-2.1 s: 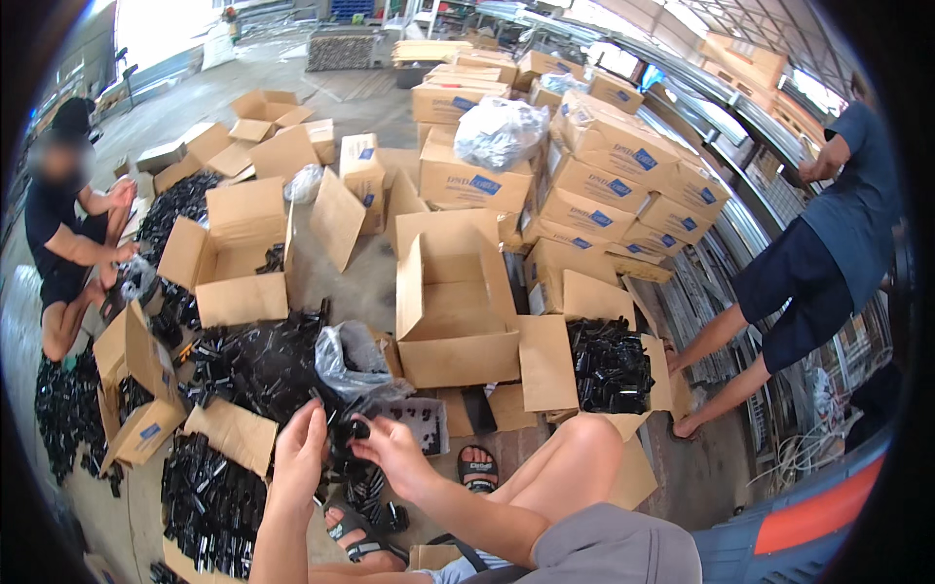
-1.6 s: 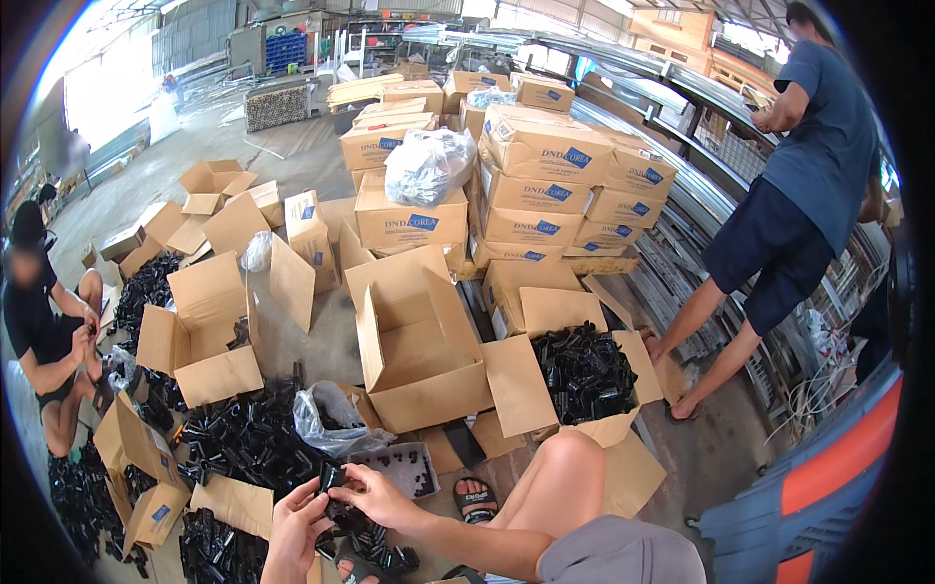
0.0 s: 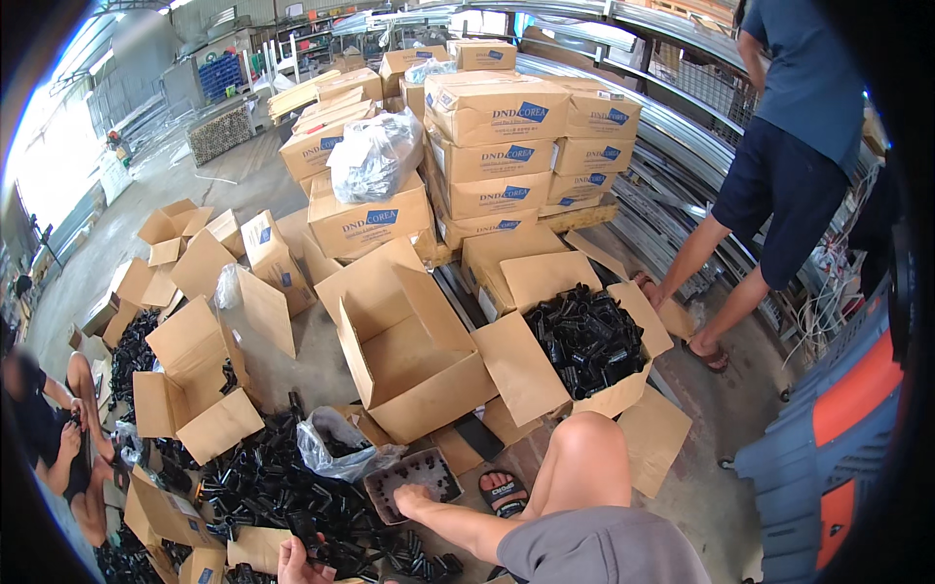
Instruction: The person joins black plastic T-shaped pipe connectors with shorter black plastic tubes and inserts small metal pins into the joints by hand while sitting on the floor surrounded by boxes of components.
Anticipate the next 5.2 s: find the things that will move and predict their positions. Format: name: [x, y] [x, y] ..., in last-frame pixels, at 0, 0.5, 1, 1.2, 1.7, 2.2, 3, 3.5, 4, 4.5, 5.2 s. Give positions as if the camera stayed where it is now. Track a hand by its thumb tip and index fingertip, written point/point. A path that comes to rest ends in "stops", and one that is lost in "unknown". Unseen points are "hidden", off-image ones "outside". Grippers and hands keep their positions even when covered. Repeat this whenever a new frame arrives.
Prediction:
black T-shaped pipe connector: [308, 537] [312, 538] [312, 526] [306, 535] [299, 527] [295, 524] [290, 526] [291, 525] [291, 523] [294, 525] [303, 526]
left hand: [297, 537]/[300, 532] [293, 532]/[297, 525] [286, 524]/[290, 524] [285, 536]/[283, 534] [294, 531]/[284, 534] [295, 531]/[284, 536] [292, 534]/[282, 537] [295, 533]/[281, 535] [296, 534]/[282, 535] [302, 533]/[285, 533] [311, 536]/[292, 533]
right hand: [402, 499]/[402, 498] [403, 494]/[403, 491] [330, 513]/[323, 501] [315, 520]/[310, 512] [310, 525]/[306, 516] [310, 525]/[305, 518] [304, 522]/[303, 517] [307, 529]/[303, 517] [307, 524]/[304, 518] [312, 528]/[305, 517] [321, 528]/[317, 522]

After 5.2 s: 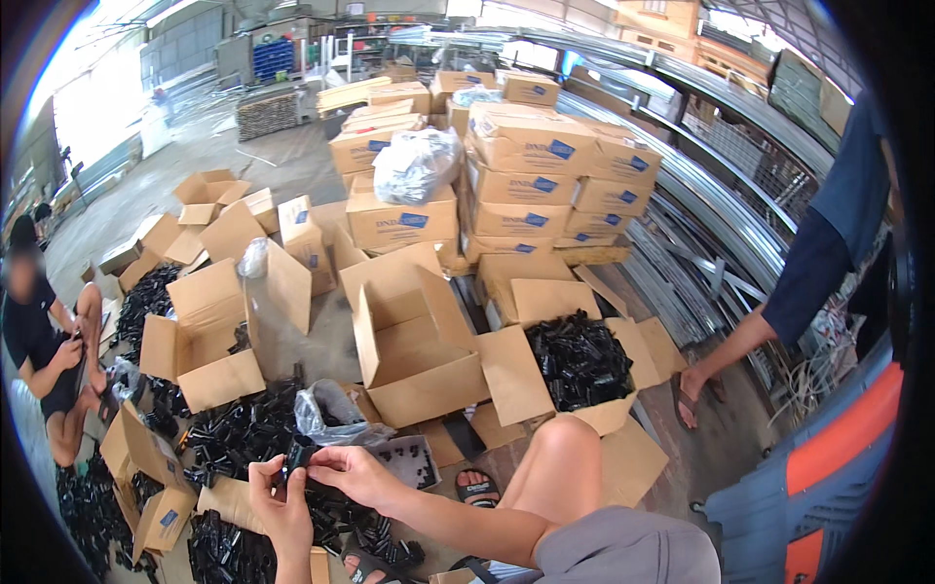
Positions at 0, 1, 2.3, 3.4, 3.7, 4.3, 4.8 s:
right hand: [309, 471]/[306, 466] [313, 468]/[314, 464] [313, 463]/[310, 452] stops

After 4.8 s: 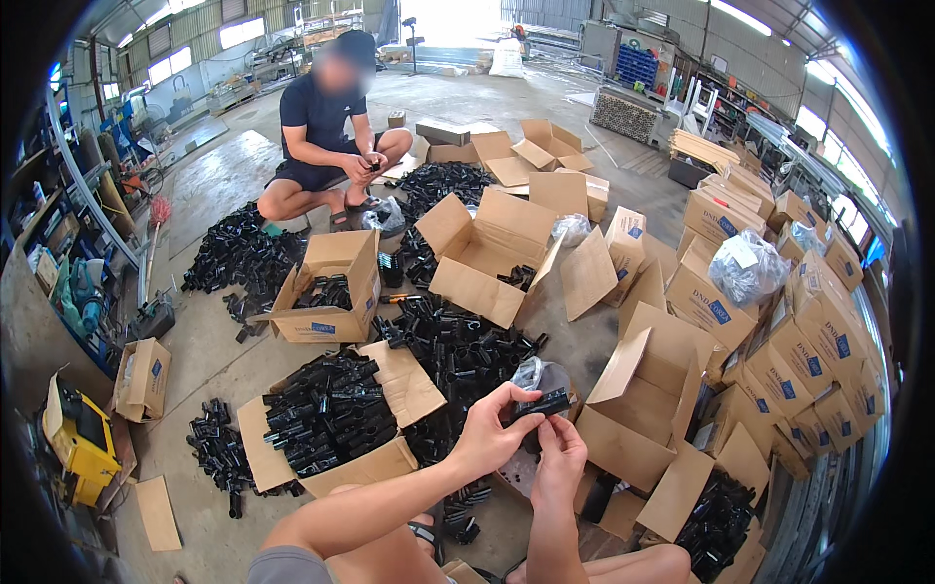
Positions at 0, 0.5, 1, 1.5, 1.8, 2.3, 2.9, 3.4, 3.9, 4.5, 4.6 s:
left hand: [540, 416]/[536, 400] [535, 417]/[532, 402] [526, 408]/[520, 395] [532, 400]/[527, 386] [529, 395]/[525, 383] [531, 402]/[531, 391] stops

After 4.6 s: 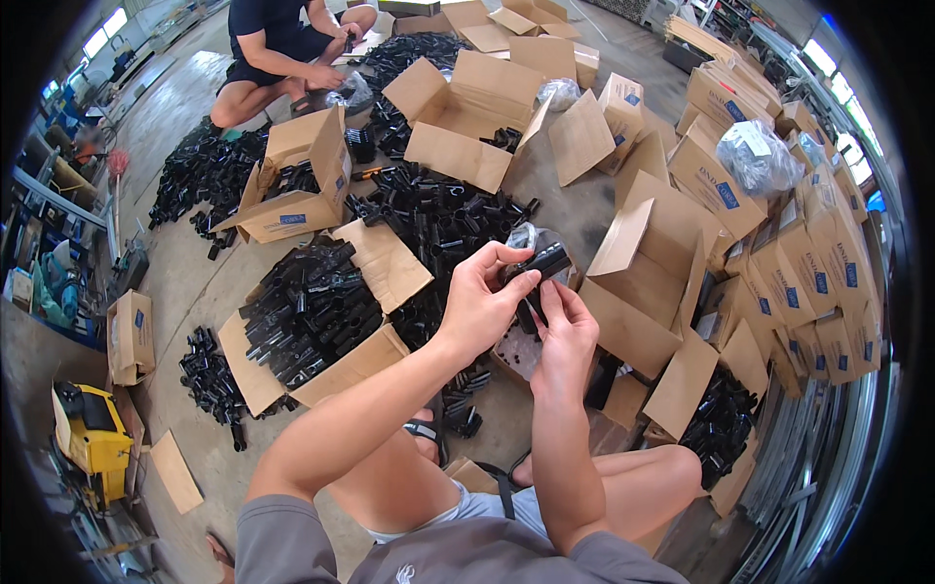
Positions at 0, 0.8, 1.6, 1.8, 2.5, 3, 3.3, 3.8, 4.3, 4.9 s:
black T-shaped pipe connector: [536, 270] [534, 271] [531, 269] [533, 268] [536, 268] [536, 267] [540, 272] [542, 270] [540, 278] [543, 308]
left hand: [536, 275]/[533, 258] [534, 274]/[530, 259] [533, 270]/[528, 255] [534, 271]/[529, 256] [535, 274]/[532, 256] [534, 275]/[531, 258] [541, 280]/[537, 262] [539, 280]/[538, 261] [531, 273]/[530, 258] [530, 290]/[536, 283]
right hand: [550, 283]/[545, 277] [546, 284]/[539, 278] [540, 283]/[538, 275] [543, 280]/[541, 273] [547, 281]/[537, 278] [542, 285]/[541, 280] [546, 291]/[545, 280] [546, 288]/[546, 281] [546, 288]/[545, 285] [576, 298]/[580, 290]

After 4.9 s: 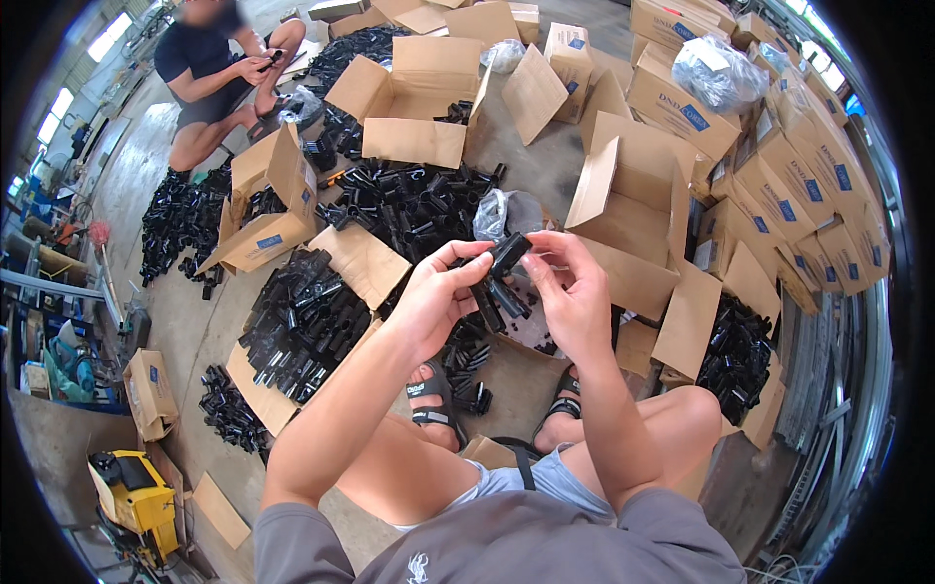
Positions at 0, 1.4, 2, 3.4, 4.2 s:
black T-shaped pipe connector: [501, 272] [523, 279] [523, 277] [517, 268] [470, 258]
left hand: [484, 256]/[491, 247] [516, 274]/[514, 264] [518, 273]/[514, 260] [514, 268]/[509, 252] [460, 276]/[457, 253]
right hand: [530, 254]/[535, 244] [537, 285]/[536, 276] [531, 285]/[530, 279] [527, 274]/[521, 269] [512, 233]/[512, 231]

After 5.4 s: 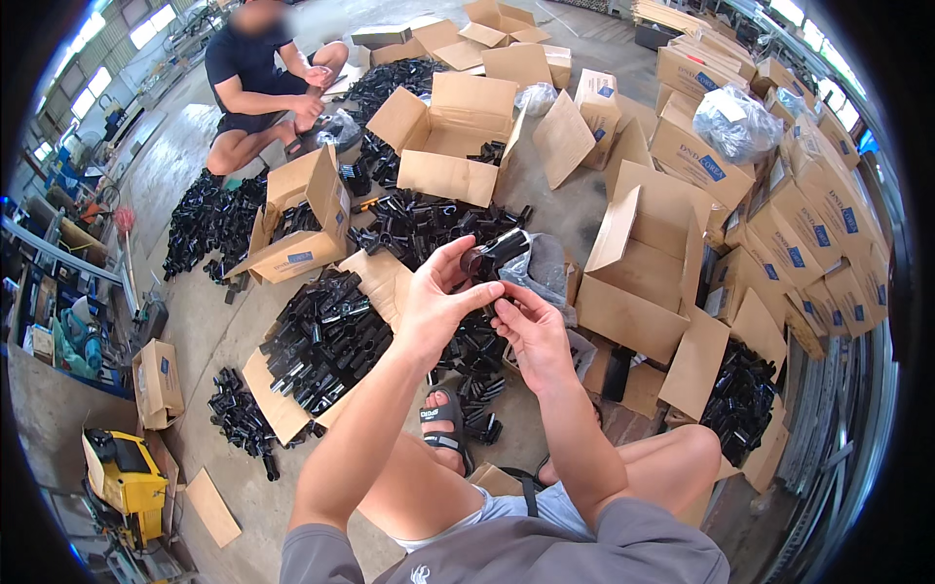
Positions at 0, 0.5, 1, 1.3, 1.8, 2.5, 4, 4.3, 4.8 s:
black T-shaped pipe connector: [495, 255] [496, 258] [497, 326] [487, 329] [504, 308] [455, 250] [448, 258] stops
left hand: [493, 279]/[479, 244] [499, 302]/[492, 285] [487, 347]/[484, 322] [481, 346]/[477, 322] [491, 319]/[488, 285] [430, 276]/[441, 266] [430, 294]/[422, 277] [433, 295]/[422, 277] [440, 296]/[426, 279]
right hand: [500, 305]/[497, 285] [548, 306]/[536, 292] [507, 321]/[505, 309] [500, 330]/[498, 316] [518, 322]/[515, 295] [577, 282]/[566, 294] [455, 279]/[457, 268] stops

